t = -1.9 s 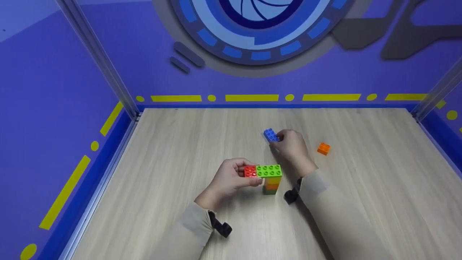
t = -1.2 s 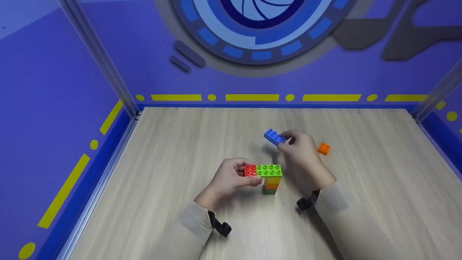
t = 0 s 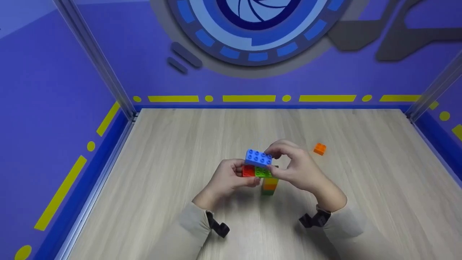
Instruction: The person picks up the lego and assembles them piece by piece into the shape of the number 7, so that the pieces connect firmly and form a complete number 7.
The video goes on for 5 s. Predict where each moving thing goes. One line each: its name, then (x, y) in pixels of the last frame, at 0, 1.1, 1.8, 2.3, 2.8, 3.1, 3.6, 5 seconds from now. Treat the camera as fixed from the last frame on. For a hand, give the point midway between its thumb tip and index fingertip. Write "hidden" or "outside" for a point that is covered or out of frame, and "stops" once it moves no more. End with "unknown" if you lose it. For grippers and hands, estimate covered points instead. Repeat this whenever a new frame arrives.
long blue lego brick: (258, 158) (254, 168) stops
right hand: (269, 164) (260, 175) (261, 175) (260, 174) (260, 174) (263, 174) (301, 147) (321, 146)

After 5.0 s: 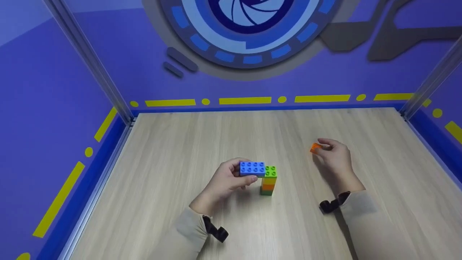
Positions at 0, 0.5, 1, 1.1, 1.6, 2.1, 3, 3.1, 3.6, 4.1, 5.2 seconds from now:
small orange lego brick: (315, 148) (316, 148) (314, 144) (313, 143) (301, 141) (291, 144) (278, 159) (276, 160) (271, 167) stops
right hand: (317, 146) (318, 150) (316, 146) (315, 145) (303, 144) (293, 147) (279, 162) (279, 163) (274, 170) (270, 171) (270, 170)

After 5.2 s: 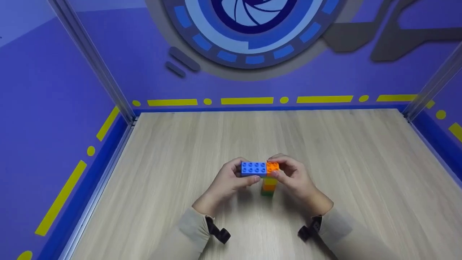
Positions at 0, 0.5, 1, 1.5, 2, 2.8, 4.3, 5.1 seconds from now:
long blue lego brick: (253, 169) (253, 168) (254, 168) (252, 161) (253, 154) (252, 145) (253, 149) (254, 151)
small orange lego brick: (273, 168) (273, 168) (273, 167) (271, 161) (271, 154) (268, 145) (268, 149) (269, 151)
multicolored lego assembly: (269, 183) (269, 184) (269, 183) (268, 179) (269, 174) (268, 165) stops
left hand: (259, 176) (260, 176) (254, 171) (250, 166) (247, 158) (247, 153) (249, 157) (248, 159)
right hand: (272, 170) (271, 170) (272, 170) (274, 166) (277, 160) (276, 158) (276, 161) (276, 163)

